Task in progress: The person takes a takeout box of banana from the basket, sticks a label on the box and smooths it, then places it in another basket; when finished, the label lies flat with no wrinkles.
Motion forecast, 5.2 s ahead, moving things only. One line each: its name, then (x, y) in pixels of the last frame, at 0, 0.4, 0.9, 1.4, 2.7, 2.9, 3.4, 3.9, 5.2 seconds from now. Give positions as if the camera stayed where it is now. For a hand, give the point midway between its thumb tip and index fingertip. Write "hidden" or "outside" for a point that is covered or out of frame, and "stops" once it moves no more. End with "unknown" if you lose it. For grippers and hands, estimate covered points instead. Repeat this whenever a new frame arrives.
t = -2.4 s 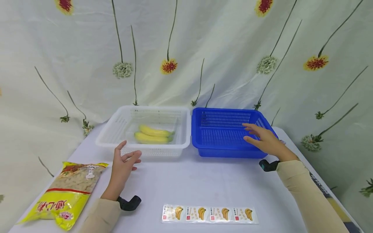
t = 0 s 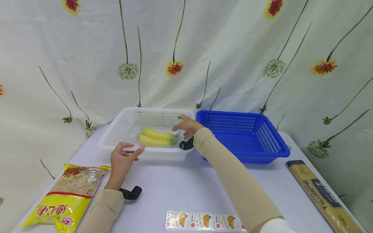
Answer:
clear plastic box of bananas: (159, 131) (158, 131) (157, 130) (157, 126) (182, 125) (188, 128) (199, 135) (204, 146) (215, 181)
right hand: (168, 123) (166, 127) (164, 125) (165, 119) (199, 115) (205, 118) (217, 127) (225, 138) (239, 171)

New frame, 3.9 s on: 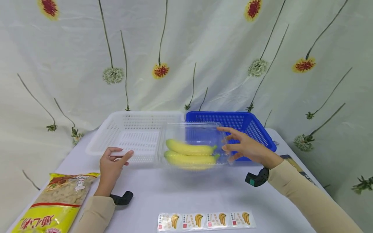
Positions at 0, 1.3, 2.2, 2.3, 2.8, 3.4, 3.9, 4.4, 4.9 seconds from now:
clear plastic box of bananas: (192, 147) (202, 181) (202, 183) (202, 182) (202, 180) stops
left hand: (120, 150) (120, 150) (120, 150) (120, 150) (120, 150) (119, 147) (127, 157) (149, 210) (148, 225)
right hand: (213, 138) (227, 169) (222, 173) (221, 173) (220, 170) (221, 170) (223, 166) (211, 169) (195, 197)

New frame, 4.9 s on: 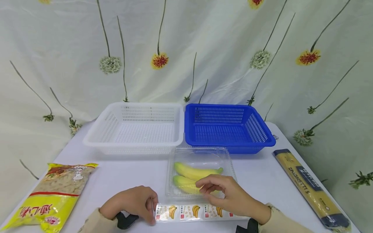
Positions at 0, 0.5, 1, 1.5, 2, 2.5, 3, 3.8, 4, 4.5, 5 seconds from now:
banana label sticker: (167, 212) (167, 212) (166, 216) (167, 216) (172, 217) (179, 219) (184, 220) (189, 210) (191, 207) (194, 192) (199, 181)
left hand: (146, 216) (150, 217) (150, 219) (154, 221) (150, 222) (148, 221) (154, 193) (164, 159) (166, 160) (169, 160) (169, 161)
right hand: (192, 190) (175, 223) (163, 224) (159, 222) (167, 217) (179, 215) (182, 215) (184, 206) (184, 204) (188, 191) (191, 180)

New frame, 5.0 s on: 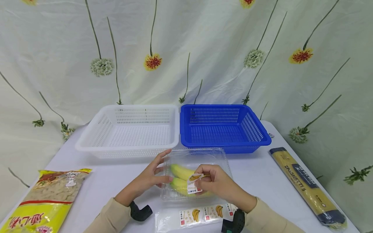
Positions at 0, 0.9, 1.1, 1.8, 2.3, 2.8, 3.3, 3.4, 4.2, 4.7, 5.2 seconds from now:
banana label sticker: (195, 183) (199, 165) stops
right hand: (187, 182) (194, 163) (195, 162) (194, 166) (190, 169) (197, 166) (213, 153) (217, 149) (263, 122) (262, 130) (255, 133)

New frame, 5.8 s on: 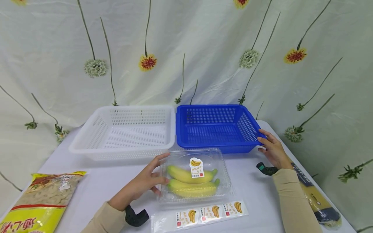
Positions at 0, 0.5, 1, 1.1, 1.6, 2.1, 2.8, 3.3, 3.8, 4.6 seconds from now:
clear plastic box of bananas: (194, 175) (197, 182) (203, 173) (204, 169) (211, 141) (212, 125) (212, 121) (214, 127) stops
banana label sticker: (197, 168) (202, 174) (207, 164) (209, 160) (214, 133) (215, 114) (215, 112) (217, 121) stops
left hand: (162, 167) (165, 170) (168, 160) (169, 156) (173, 130) (177, 112) (181, 110) (187, 116) (188, 118) (190, 122)

